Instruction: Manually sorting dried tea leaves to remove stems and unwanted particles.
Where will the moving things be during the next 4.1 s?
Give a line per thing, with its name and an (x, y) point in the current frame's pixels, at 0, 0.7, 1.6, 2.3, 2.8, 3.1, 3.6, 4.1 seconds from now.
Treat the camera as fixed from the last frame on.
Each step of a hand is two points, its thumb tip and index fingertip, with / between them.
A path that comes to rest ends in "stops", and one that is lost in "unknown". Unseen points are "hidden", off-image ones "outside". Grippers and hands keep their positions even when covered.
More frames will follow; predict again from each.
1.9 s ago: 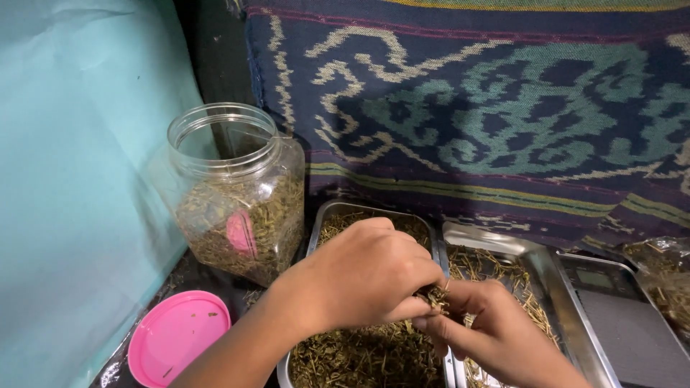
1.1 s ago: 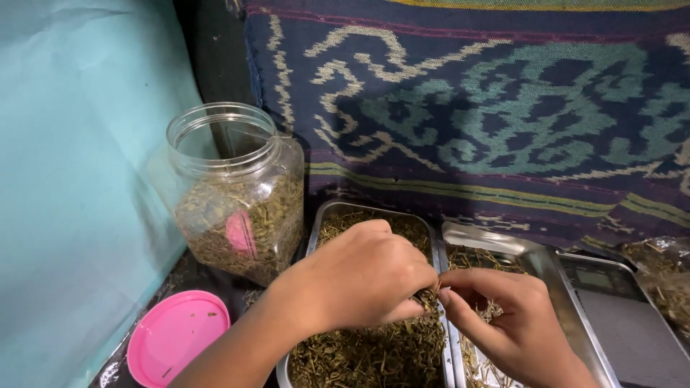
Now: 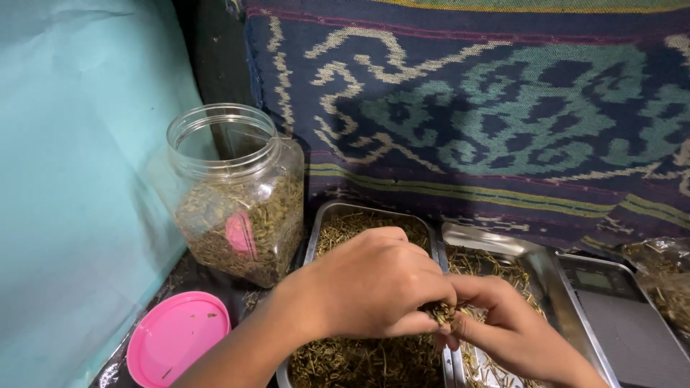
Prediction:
handful of dried tea leaves: (440, 313) (411, 260) (276, 145) (225, 120) (230, 120) hidden hidden hidden
left hand: (438, 331)/(444, 302) (400, 277)/(415, 252) (300, 152)/(289, 136) (228, 126)/(226, 113) (238, 122)/(239, 124) (242, 124)/(236, 138) (244, 124)/(251, 124) (246, 118)/(255, 123)
right hand: (438, 312)/(427, 329) (413, 328)/(396, 311) (407, 342)/(392, 323) (404, 349)/(389, 323) (404, 349)/(388, 326) (403, 349)/(388, 323) (400, 350)/(385, 326) (399, 354)/(382, 327)

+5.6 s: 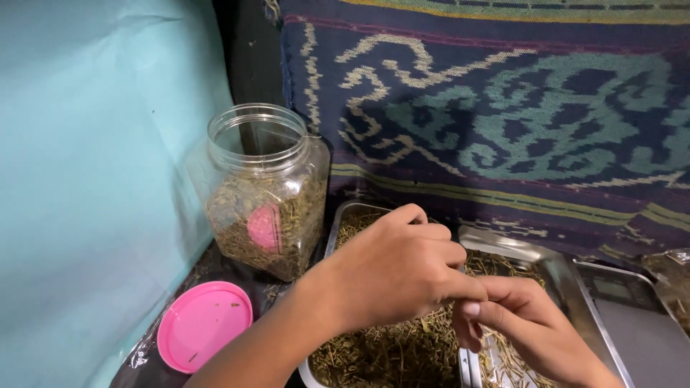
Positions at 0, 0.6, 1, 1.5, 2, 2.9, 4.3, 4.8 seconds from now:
thin pale tea stem: hidden (493, 274) (489, 282) (465, 294) hidden hidden hidden hidden
left hand: (458, 266)/(501, 284) (464, 274)/(491, 272) (464, 278)/(467, 269) (459, 286)/(463, 271) (456, 291)/(457, 273) (460, 298)/(449, 289) (452, 286)/(450, 269) (443, 275)/(443, 262)
right hand: (463, 302)/(459, 333) (476, 284)/(458, 306) (466, 286)/(467, 318) (443, 301)/(443, 314) (436, 308)/(430, 307) (423, 328)/(436, 334) (435, 323)/(446, 319) (442, 313)/(451, 283)

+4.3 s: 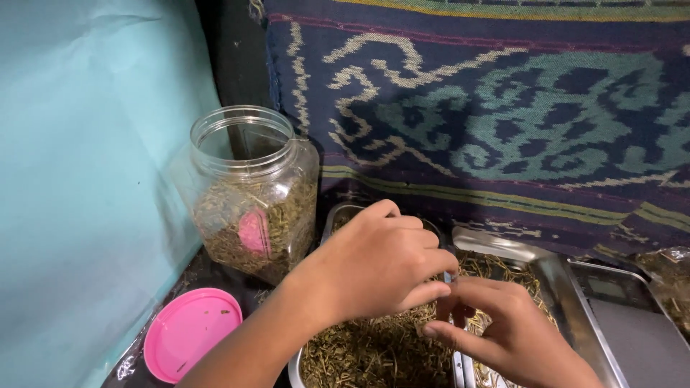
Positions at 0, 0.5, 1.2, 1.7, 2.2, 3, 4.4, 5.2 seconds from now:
left hand: (445, 291)/(442, 273) (435, 280)/(435, 266) (446, 306)/(414, 300) (462, 296)/(435, 299) (343, 139)/(328, 152) (366, 164)/(354, 147) (429, 276)/(422, 252) (418, 285)/(417, 257)
right hand: (428, 328)/(439, 324) (434, 319)/(444, 287) (431, 312)/(448, 275) (441, 306)/(461, 265) (424, 306)/(435, 262) (421, 348)/(418, 299) (395, 371)/(395, 357) (505, 305)/(495, 289)

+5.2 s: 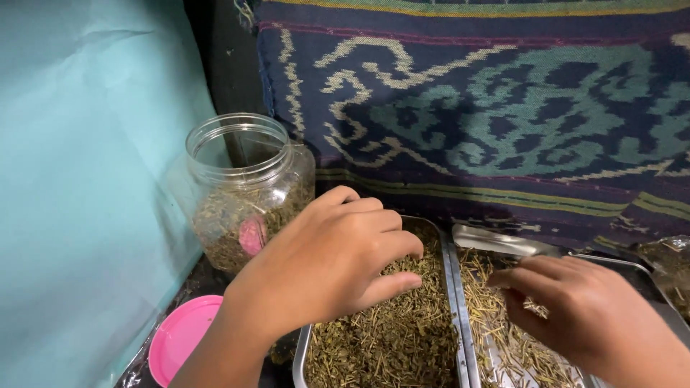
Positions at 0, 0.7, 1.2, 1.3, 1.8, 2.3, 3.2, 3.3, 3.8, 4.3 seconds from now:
left hand: (414, 288)/(413, 260) (411, 300)/(413, 266) (404, 294)/(401, 269) (407, 298)/(404, 267) (381, 302)/(400, 272) (376, 293)/(370, 294) (407, 290)/(402, 285) (413, 293)/(400, 285) (399, 285)/(388, 291) (385, 270)/(396, 240)
right hand: (505, 304)/(494, 288) (436, 350)/(418, 318) (391, 382)/(363, 356) (400, 363)/(377, 339) (442, 323)/(430, 293) (443, 340)/(424, 301) (437, 320)/(440, 287) (430, 318)/(437, 291) (457, 303)/(463, 301) (499, 297)/(500, 265)

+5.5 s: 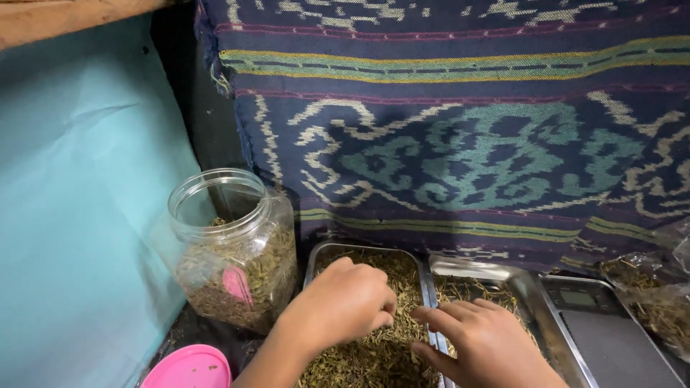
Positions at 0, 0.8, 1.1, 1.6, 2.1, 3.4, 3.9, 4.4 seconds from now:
left hand: (391, 323)/(386, 319) (373, 310)/(368, 312) (353, 299)/(350, 278) (317, 284)/(324, 298) (330, 295)/(329, 304) (366, 312)/(349, 324) (398, 326)/(394, 328) (407, 324)/(409, 325)
right hand: (411, 346)/(415, 317) (461, 325)/(458, 323) (476, 326)/(480, 296) (462, 339)/(457, 305) (456, 345)/(449, 309) (427, 359)/(422, 329) (415, 353)/(414, 329) (413, 355)/(414, 332)

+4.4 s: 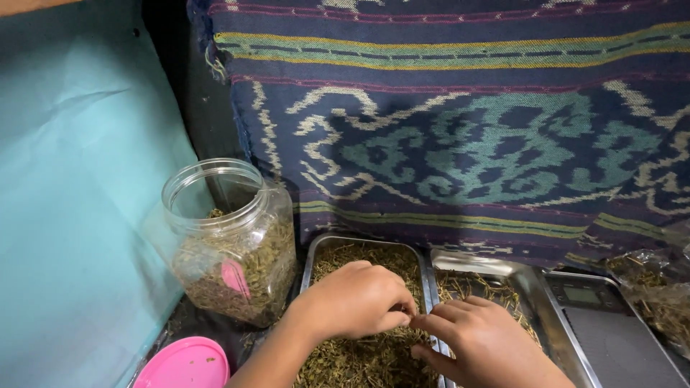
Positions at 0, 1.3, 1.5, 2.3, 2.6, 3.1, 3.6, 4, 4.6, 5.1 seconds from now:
left hand: (407, 320)/(409, 320) (382, 306)/(369, 321) (400, 325)/(390, 321) (400, 330)/(392, 331) (386, 339)/(370, 327) (388, 339)/(382, 305) (374, 324)/(371, 274) (376, 327)/(373, 284) (374, 324)/(372, 287) (375, 328)/(362, 304)
right hand: (413, 350)/(415, 327) (414, 351)/(414, 326) (410, 346)/(409, 320) (414, 334)/(430, 344) (466, 315)/(473, 327) (454, 324)/(461, 309) (406, 370)/(411, 338) outside/(393, 376) (392, 371)/(379, 330) outside/(353, 372)

